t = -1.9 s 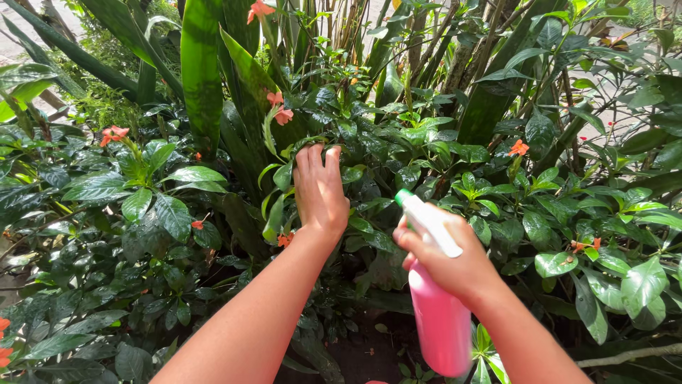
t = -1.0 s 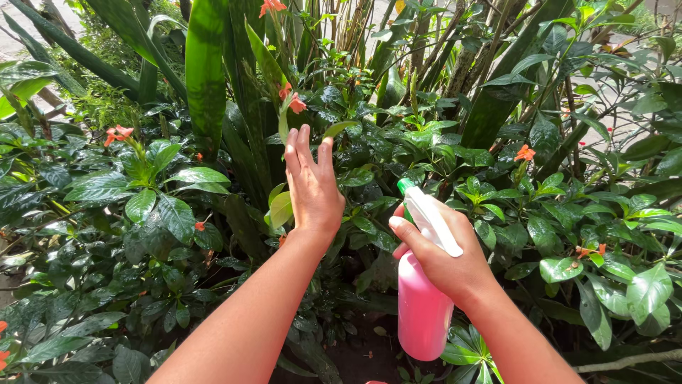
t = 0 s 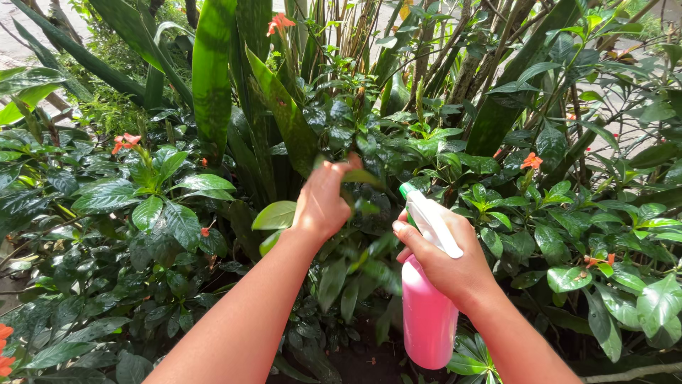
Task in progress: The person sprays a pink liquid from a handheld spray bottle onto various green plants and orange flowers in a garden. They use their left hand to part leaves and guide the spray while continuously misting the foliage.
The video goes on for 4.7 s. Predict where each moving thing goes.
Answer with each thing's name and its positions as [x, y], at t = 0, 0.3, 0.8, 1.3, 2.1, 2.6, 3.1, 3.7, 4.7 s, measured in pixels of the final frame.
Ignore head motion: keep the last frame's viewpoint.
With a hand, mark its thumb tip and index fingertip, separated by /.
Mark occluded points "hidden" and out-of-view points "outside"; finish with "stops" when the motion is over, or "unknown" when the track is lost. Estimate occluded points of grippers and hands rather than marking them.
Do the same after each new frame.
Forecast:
pink spray bottle: [428, 294] [431, 303] [425, 289] [427, 298] [430, 291] [428, 295] [436, 288] stops
leafy stem with orange flower: [322, 187] [302, 181] [299, 178] stops
left hand: [336, 195]/[348, 165] [325, 183]/[319, 143] [323, 182]/[309, 132] [327, 186]/[310, 135] [328, 190]/[331, 138] [330, 188]/[333, 138] [332, 193]/[342, 143] [349, 192]/[346, 143] [336, 181]/[337, 139]
right hand: [397, 228]/[399, 226] [390, 236]/[388, 230] [393, 225]/[395, 222] [389, 231]/[391, 229] [400, 222]/[402, 221] [394, 229]/[395, 226] [410, 217]/[407, 216] stops

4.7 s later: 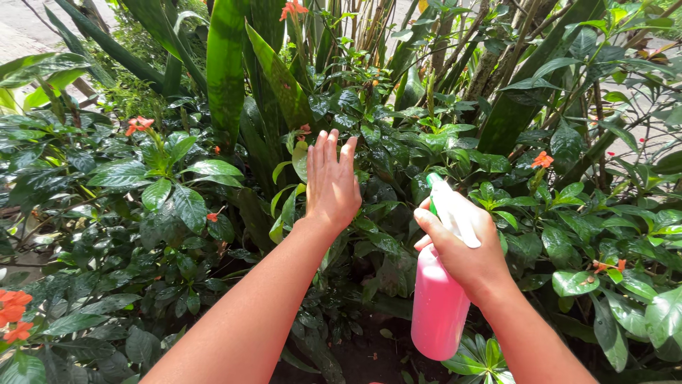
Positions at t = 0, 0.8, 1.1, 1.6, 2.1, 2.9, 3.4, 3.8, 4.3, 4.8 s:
pink spray bottle: [441, 284] [411, 282] [403, 288] [371, 279] [380, 282] [418, 279] [406, 279] [388, 271] [371, 259] [367, 240]
leafy stem with orange flower: [307, 171] [290, 171] [291, 170] [291, 174] [295, 173] [306, 166] [308, 157] [299, 157] [296, 164] [296, 156]
left hand: [348, 177]/[350, 135] [330, 176]/[322, 131] [326, 179]/[316, 134] [322, 185]/[309, 136] [316, 188]/[294, 142] [318, 181]/[314, 129] [322, 173]/[312, 122] [311, 178]/[306, 127] [306, 180]/[307, 136] [309, 181]/[315, 122]
right hand: [420, 215]/[421, 212] [383, 220]/[388, 215] [369, 222]/[377, 219] [351, 222]/[359, 219] [351, 219]/[358, 215] [388, 214]/[389, 214] [378, 211]/[383, 209] [361, 205]/[365, 206] [345, 194]/[350, 195] [352, 181]/[359, 178]

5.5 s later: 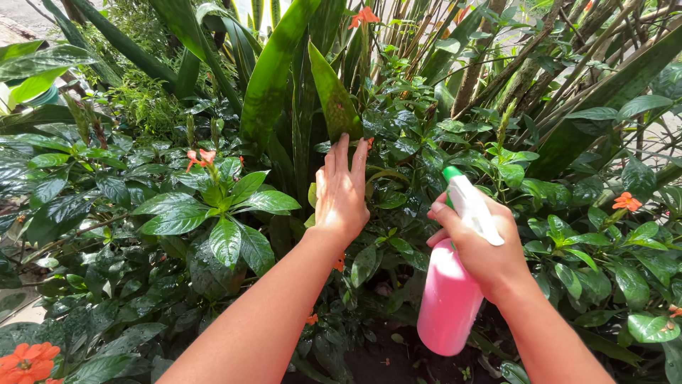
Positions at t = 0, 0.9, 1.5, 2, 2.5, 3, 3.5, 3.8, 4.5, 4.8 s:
pink spray bottle: [453, 279] [450, 297] [450, 283] [445, 284] [448, 290] [447, 277] [447, 281] [450, 280] [454, 271] [450, 285]
left hand: [353, 201]/[361, 139] [361, 206]/[367, 146] [359, 197]/[379, 142] [362, 199]/[389, 144] [362, 200]/[382, 143] [358, 199]/[375, 142] [359, 200]/[377, 142] [359, 199]/[378, 144] [365, 196]/[387, 140] [369, 198]/[391, 138]
right hand: [437, 209]/[438, 204] [421, 227]/[420, 225] [435, 214]/[435, 213] [427, 216]/[430, 211] [426, 222]/[428, 218] [437, 208]/[436, 208] [434, 213]/[435, 211] [439, 208]/[437, 208] [452, 201]/[450, 196] [438, 213]/[436, 213]

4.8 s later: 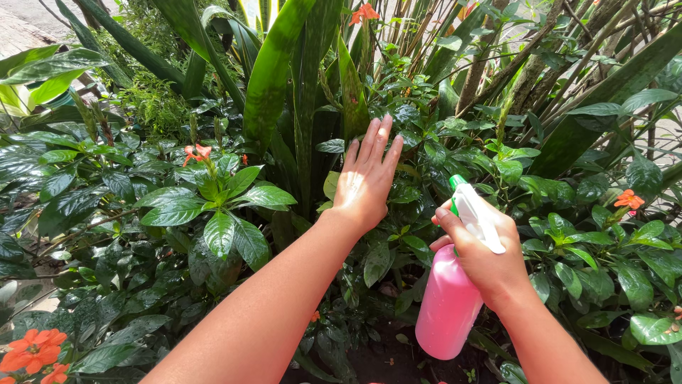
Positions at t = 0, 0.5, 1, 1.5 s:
pink spray bottle: [453, 285] [456, 279] [460, 276] [461, 271]
left hand: [373, 197]/[396, 137] [378, 194]/[402, 135] [381, 184]/[406, 124] [384, 192]/[407, 120]
right hand: [441, 212]/[440, 212] [447, 208]/[447, 209] [452, 202]/[450, 200] [461, 201]/[460, 199]

